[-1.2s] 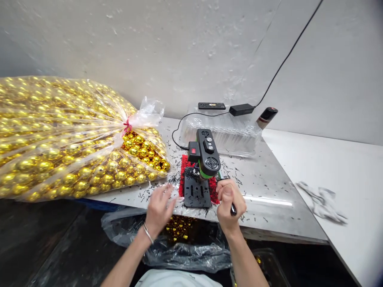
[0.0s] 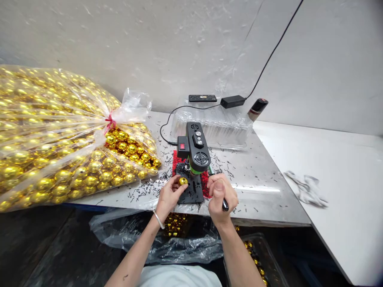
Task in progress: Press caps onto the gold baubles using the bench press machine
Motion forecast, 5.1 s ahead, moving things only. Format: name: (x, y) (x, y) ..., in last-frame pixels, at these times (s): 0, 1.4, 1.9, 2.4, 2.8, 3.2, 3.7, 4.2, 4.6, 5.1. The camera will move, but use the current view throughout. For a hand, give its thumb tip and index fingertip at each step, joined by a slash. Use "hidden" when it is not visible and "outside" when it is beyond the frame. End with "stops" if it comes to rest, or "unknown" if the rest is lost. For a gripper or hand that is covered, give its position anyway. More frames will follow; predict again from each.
black press lever handle: (225, 204) hidden (224, 202) (220, 203) (220, 204) (220, 205) (220, 204) (220, 205) (213, 208) (216, 209)
gold bauble: (183, 182) (191, 182) (182, 211) hidden hidden hidden hidden hidden hidden hidden
gold bauble: hidden hidden hidden hidden hidden (155, 174) (180, 182) (189, 181) stops
left hand: (186, 183)/(182, 176) (191, 185)/(190, 178) (182, 217)/(184, 203) (148, 178)/(150, 171) (143, 166)/(143, 165) (153, 174)/(156, 167) (183, 183)/(178, 174) (191, 186)/(190, 177) stops

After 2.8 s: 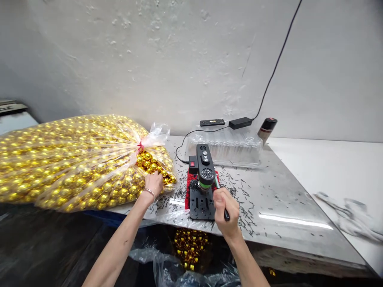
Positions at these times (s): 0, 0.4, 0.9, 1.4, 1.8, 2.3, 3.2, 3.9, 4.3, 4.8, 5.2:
black press lever handle: (226, 214) (227, 215) (227, 215) (227, 216) (222, 220) (224, 220) (228, 212) (228, 212) (228, 213) (223, 220) (222, 221)
gold bauble: hidden (172, 188) (194, 197) (203, 198) (203, 199) (204, 198) hidden hidden hidden hidden hidden
gold bauble: hidden hidden hidden hidden hidden hidden hidden (194, 197) (200, 196) (203, 199) (203, 199)
left hand: (162, 182)/(163, 181) (170, 187)/(173, 182) (196, 198)/(192, 190) (204, 202)/(203, 194) (205, 202)/(204, 194) (205, 201)/(203, 193) (168, 175)/(167, 173) (194, 192)/(194, 191) (201, 200)/(199, 192) (204, 202)/(203, 194) (205, 202)/(203, 194)
right hand: (218, 197)/(215, 208) (219, 198)/(215, 209) (219, 198)/(214, 208) (219, 199)/(215, 210) (218, 207)/(212, 213) (219, 202)/(214, 210) (219, 194)/(217, 208) (220, 194)/(217, 207) (219, 196)/(214, 206) (218, 205)/(212, 213) (219, 209)/(213, 213)

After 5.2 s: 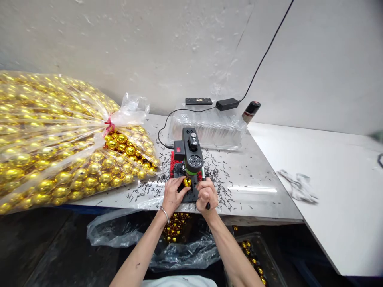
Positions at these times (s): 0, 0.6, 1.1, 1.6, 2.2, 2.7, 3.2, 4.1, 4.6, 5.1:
black press lever handle: (208, 205) (220, 192) (216, 199) (215, 200) (215, 200) (214, 202) (208, 205) (219, 193) (220, 195) (218, 197)
gold bauble: (187, 183) (184, 189) hidden hidden hidden hidden hidden hidden hidden hidden
gold bauble: hidden hidden hidden (150, 161) (179, 179) (187, 182) (187, 182) (182, 230) hidden hidden
left hand: (189, 185)/(187, 177) (185, 196)/(183, 186) (156, 169)/(154, 169) (154, 163)/(151, 157) (182, 179)/(179, 173) (189, 185)/(187, 177) (190, 185)/(188, 178) (180, 220)/(180, 205) (165, 160)/(161, 156) (162, 173)/(162, 166)
right hand: (206, 193)/(198, 197) (211, 175)/(207, 190) (208, 180)/(204, 195) (208, 183)/(204, 195) (208, 184)/(203, 196) (207, 185)/(203, 197) (205, 193)/(198, 198) (209, 183)/(204, 183) (210, 182)/(203, 189) (209, 182)/(202, 191)

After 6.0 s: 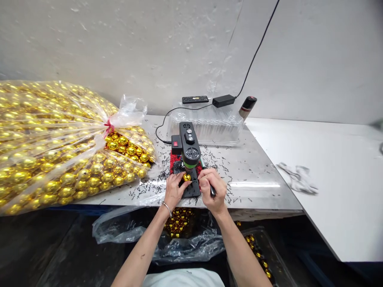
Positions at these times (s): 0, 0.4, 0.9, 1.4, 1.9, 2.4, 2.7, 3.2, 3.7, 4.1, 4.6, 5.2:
black press lever handle: (212, 191) (206, 198) (211, 195) (211, 192) (211, 193) (210, 194) (211, 193) (210, 195) (206, 198) (216, 184) (212, 191) (211, 193)
gold bauble: hidden hidden hidden hidden hidden (169, 178) (180, 177) (187, 177) (188, 177) (184, 184) hidden hidden
left hand: (189, 180)/(187, 173) (189, 180)/(188, 174) (190, 179)/(187, 173) (170, 195)/(173, 185) (152, 154)/(149, 154) (170, 176)/(170, 168) (184, 178)/(181, 171) (188, 180)/(187, 173) (189, 181)/(187, 174) (187, 189)/(184, 179) (150, 159)/(151, 154) (159, 165)/(158, 161)
right hand: (203, 179)/(199, 188) (201, 188)/(197, 192) (204, 180)/(199, 188) (204, 177)/(200, 187) (203, 179)/(199, 189) (203, 178)/(198, 189) (202, 179)/(198, 188) (202, 182)/(198, 190) (201, 188)/(196, 193) (206, 170)/(203, 183) (203, 176)/(200, 188) (204, 178)/(200, 188)

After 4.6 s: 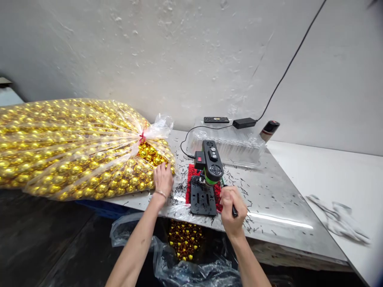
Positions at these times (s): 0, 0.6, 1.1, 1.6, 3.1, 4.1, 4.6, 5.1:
black press lever handle: (234, 211) (233, 212) (233, 212) (232, 215) (234, 211) (232, 213) (232, 215) (227, 218)
gold bauble: hidden (176, 177) (200, 191) (203, 195) hidden hidden hidden hidden
gold bauble: hidden hidden hidden hidden hidden (198, 190) (206, 193) (206, 193)
left hand: (171, 170)/(172, 165) (180, 177)/(178, 173) (202, 192)/(200, 186) (204, 197)/(204, 190) (186, 206)/(187, 197) (198, 192)/(195, 186) (205, 197)/(203, 190) (206, 197)/(204, 190)
right hand: (225, 194)/(222, 206) (226, 196)/(221, 206) (226, 197)/(220, 206) (224, 198)/(219, 204) (225, 194)/(221, 207) (224, 197)/(219, 207) (224, 199)/(219, 207) (222, 206)/(216, 211)

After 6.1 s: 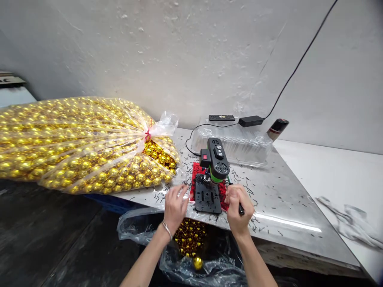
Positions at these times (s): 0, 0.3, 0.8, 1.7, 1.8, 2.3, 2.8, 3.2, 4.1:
black press lever handle: (241, 209) (241, 210) (240, 211) (238, 212) (238, 212) (233, 216) (231, 215) (246, 203) (240, 211)
gold bauble: hidden hidden (183, 177) (207, 193) (206, 193) (210, 193) (210, 192) (201, 211) hidden
left hand: (189, 195)/(189, 186) (173, 172)/(175, 174) (182, 176)/(183, 171) (209, 197)/(208, 188) (210, 197)/(209, 189) (212, 197)/(210, 188) (212, 197)/(211, 188) (205, 218)/(204, 203) (179, 166)/(176, 162)
right hand: (232, 193)/(228, 204) (231, 193)/(227, 204) (232, 193)/(227, 203) (230, 196)/(225, 206) (231, 196)/(226, 206) (228, 202)/(223, 208) (227, 202)/(221, 209) (235, 184)/(233, 198) (232, 193)/(228, 202)

